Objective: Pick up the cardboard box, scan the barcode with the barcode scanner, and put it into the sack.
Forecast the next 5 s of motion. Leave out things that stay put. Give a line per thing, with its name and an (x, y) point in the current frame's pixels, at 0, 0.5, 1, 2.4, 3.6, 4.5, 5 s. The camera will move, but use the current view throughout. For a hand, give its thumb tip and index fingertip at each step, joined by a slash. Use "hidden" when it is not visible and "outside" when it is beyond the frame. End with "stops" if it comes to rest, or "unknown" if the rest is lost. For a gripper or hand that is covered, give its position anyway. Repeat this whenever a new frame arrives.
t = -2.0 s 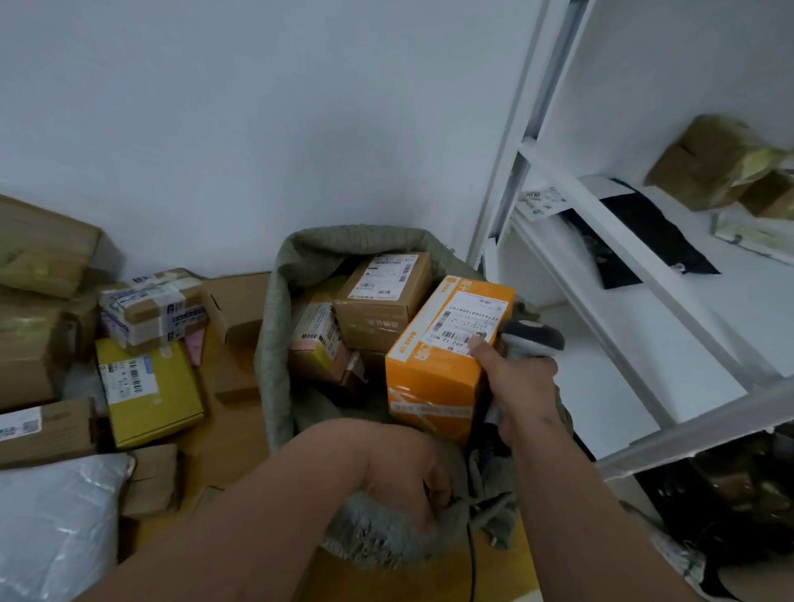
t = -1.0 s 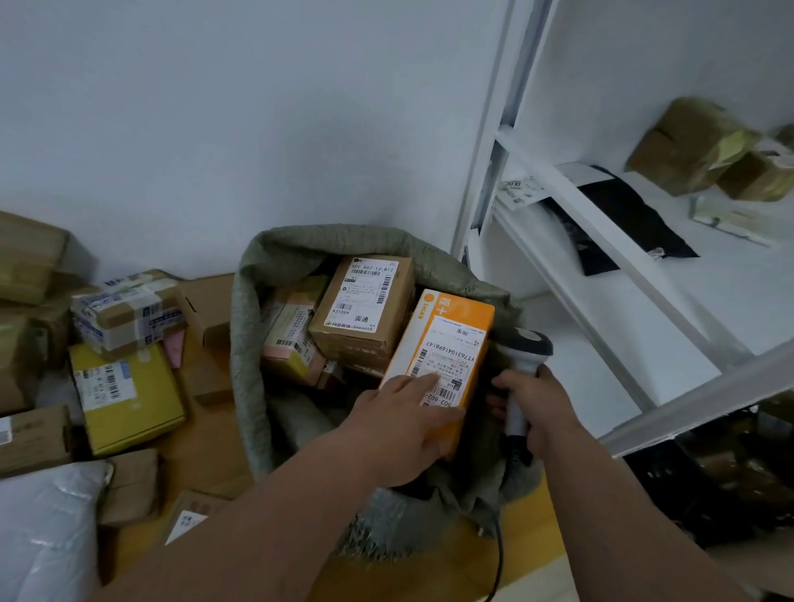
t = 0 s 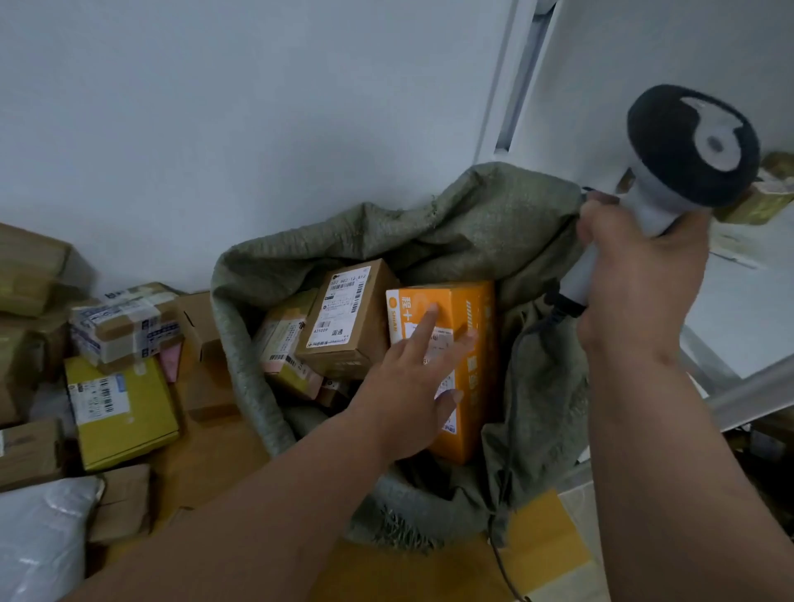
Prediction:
gray and black barcode scanner: (651, 199) (557, 245) (471, 285) (241, 516) (239, 474) (204, 444) (215, 444)
orange box: (443, 366) (471, 356) (449, 390) stops
green woven sack: (416, 366) (431, 387) (431, 395) stops
cardboard box with blue-marked label and red print: (181, 528) (181, 528) (181, 528) outside (160, 482) (120, 425) (126, 413)
left hand: (462, 391)/(475, 327) (447, 381)/(441, 344) (393, 346)/(395, 323) (182, 551)/(159, 548) (155, 495)/(138, 457) (106, 481)/(80, 446) (103, 475)/(81, 439)
right hand: (596, 202)/(630, 196) (526, 248)/(545, 243) (440, 291)/(452, 283) (211, 527)/(236, 505) (214, 479)/(222, 456) (165, 444)/(189, 434) (180, 441)/(196, 434)

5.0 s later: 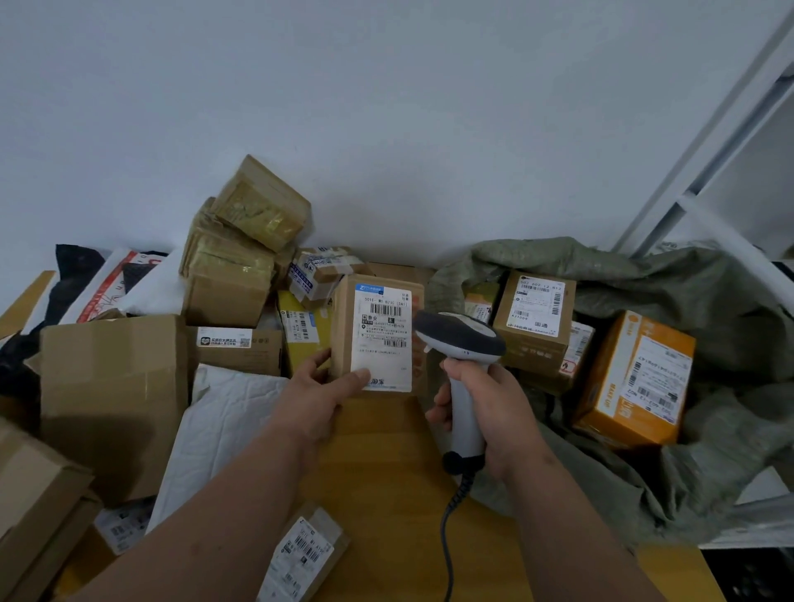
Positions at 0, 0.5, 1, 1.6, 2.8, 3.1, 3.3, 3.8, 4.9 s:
gray and black barcode scanner: (463, 372) (555, 373) (685, 382) (699, 368) (416, 386) (361, 446) (354, 476) (382, 502) (461, 412)
cardboard box with blue-marked label and red print: (378, 335) (476, 311) (612, 311) (620, 314) (608, 327) stops
small taped cardboard box with white label: (303, 557) (303, 557) (303, 557) (303, 557) (303, 557) (303, 557) (303, 557) (325, 531) (384, 392)
left hand: (370, 373)/(336, 347) (461, 349)/(431, 328) (591, 326)/(565, 306) (590, 338)/(583, 303) (338, 379)/(325, 346) (298, 445)/(287, 409) (316, 528)/(305, 480) (334, 564)/(320, 470) (369, 407)/(349, 359)
right hand: (442, 362)/(442, 362) (529, 352)/(546, 337) (647, 352)/(664, 346) (676, 335)/(688, 348) (394, 381)/(402, 375) (337, 441)/(344, 451) (329, 467)/(338, 478) (355, 487)/(367, 488) (440, 403)/(441, 409)

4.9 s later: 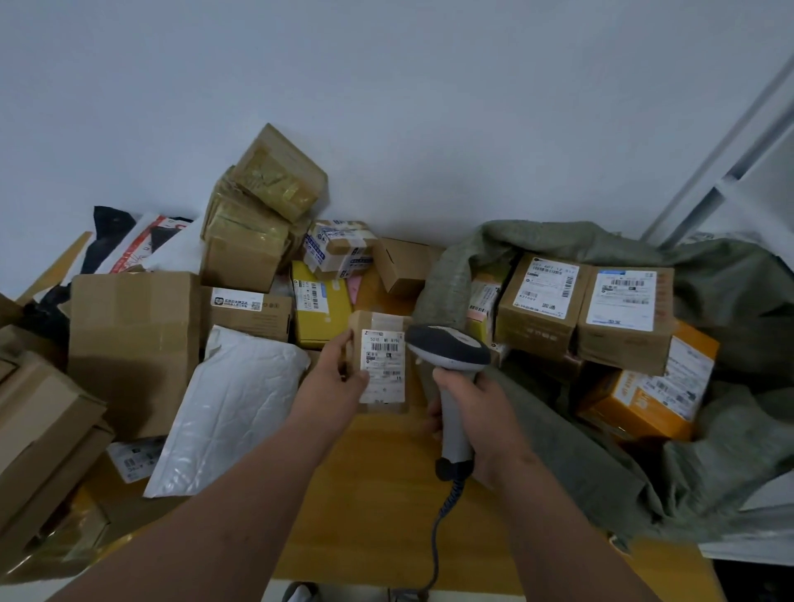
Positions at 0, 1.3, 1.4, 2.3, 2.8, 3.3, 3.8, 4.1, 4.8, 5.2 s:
gray and black barcode scanner: (452, 382) (528, 388) (538, 391) (605, 385) (453, 356) (352, 337) (411, 276) (430, 264) (437, 250) (434, 258)
small taped cardboard box with white label: (382, 361) (459, 356) (478, 360) (541, 384) stops
flat cardboard box with 010 label: (406, 264) (406, 264) (406, 264) (406, 264) (406, 264) (406, 264) (406, 264) (406, 264) (401, 250) (367, 220)
left hand: (363, 372)/(348, 325) (447, 361)/(432, 325) (468, 362)/(450, 334) (492, 371)/(485, 349) (371, 370)/(358, 343) (287, 331)/(273, 313) (361, 284)/(355, 254) (394, 285)/(401, 242) (396, 256)/(396, 229) (338, 218)/(320, 219)
right hand: (431, 372)/(432, 379) (507, 374)/(515, 362) (518, 376)/(525, 364) (585, 362)/(593, 361) (431, 346)/(436, 347) (333, 334)/(336, 335) (394, 264)/(403, 265) (413, 258)/(420, 258) (419, 242)/(423, 246) (418, 247)/(419, 253)

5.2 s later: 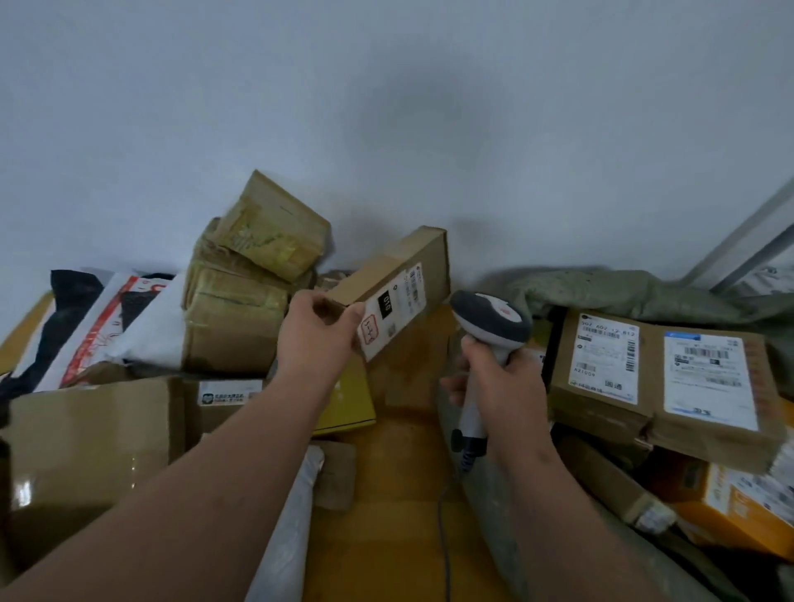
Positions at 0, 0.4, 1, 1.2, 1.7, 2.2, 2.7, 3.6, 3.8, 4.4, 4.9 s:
gray and black barcode scanner: (485, 354) (457, 408) (485, 434) (526, 445) (679, 459) (758, 475) (722, 426) (427, 414) (345, 426) (189, 554) outside
flat cardboard box with 010 label: (390, 292) (371, 324) (383, 351) (416, 357) (553, 368) (652, 405) (649, 354) (591, 371) stops
left hand: (356, 298)/(332, 296) (318, 360)/(303, 349) (323, 404)/(311, 387) (358, 414)/(345, 395) (462, 402)/(471, 404) (574, 393)/(556, 392) (581, 388)/(555, 348) (297, 412)/(280, 382) (217, 420)/(202, 378) outside outside
right hand: (464, 338)/(465, 347) (433, 385)/(425, 409) (458, 415)/(445, 426) (499, 427)/(486, 436) (658, 423)/(661, 418) (735, 437)/(741, 427) (698, 400)/(705, 386) (403, 407)/(408, 397) (318, 422)/(323, 421) (143, 567)/(158, 550) outside

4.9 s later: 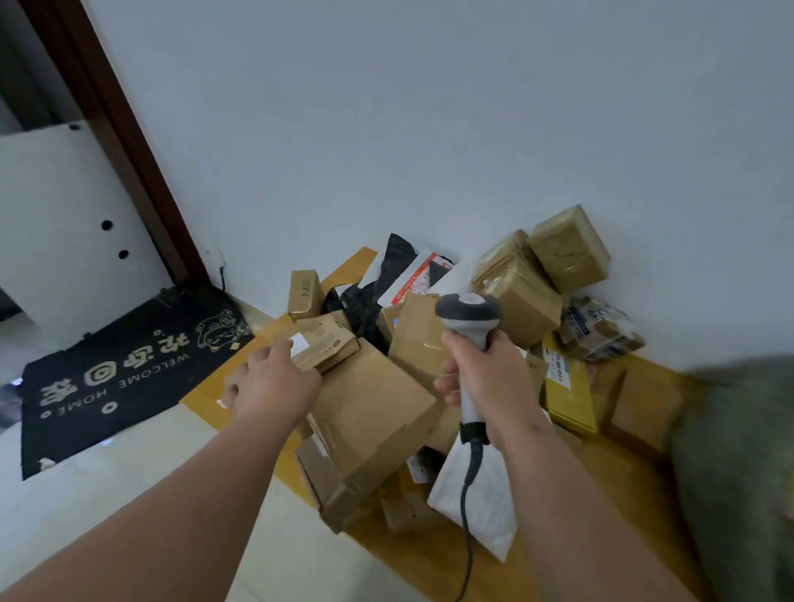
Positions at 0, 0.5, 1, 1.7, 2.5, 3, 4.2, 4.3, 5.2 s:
gray and black barcode scanner: (469, 344) (365, 352) (374, 341) (538, 390) (710, 478) (700, 467) outside outside outside
thin cardboard mobile case box: (298, 351) (310, 355) (337, 299) (450, 319) (573, 364) (588, 371) outside outside outside
left hand: (307, 370)/(286, 338) (288, 414)/(300, 344) (303, 297)/(305, 296) (417, 322)/(422, 309) (566, 334)/(563, 315) (583, 336)/(583, 319) outside outside outside
right hand: (444, 332)/(451, 338) (338, 343)/(353, 354) (353, 332)/(361, 346) (518, 375)/(515, 385) (681, 500)/(693, 492) (674, 491)/(688, 490) outside outside outside

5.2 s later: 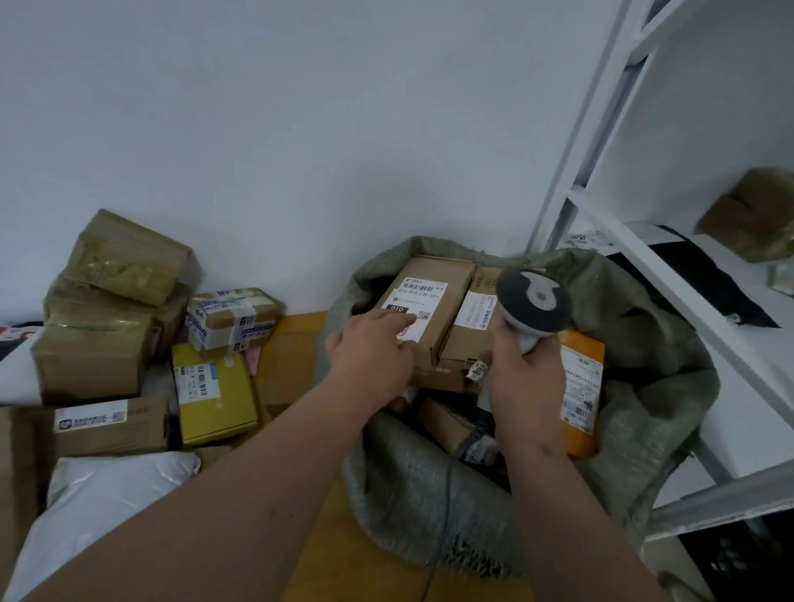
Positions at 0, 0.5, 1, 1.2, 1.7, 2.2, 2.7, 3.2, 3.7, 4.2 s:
gray and black barcode scanner: (525, 329) (202, 434) outside outside outside outside outside outside outside (39, 540)
left hand: (408, 334)/(412, 303) (151, 416)/(165, 381) outside outside outside outside outside outside outside outside
right hand: (501, 312)/(511, 309) (174, 431)/(177, 434) outside outside outside outside outside outside outside (8, 545)/outside

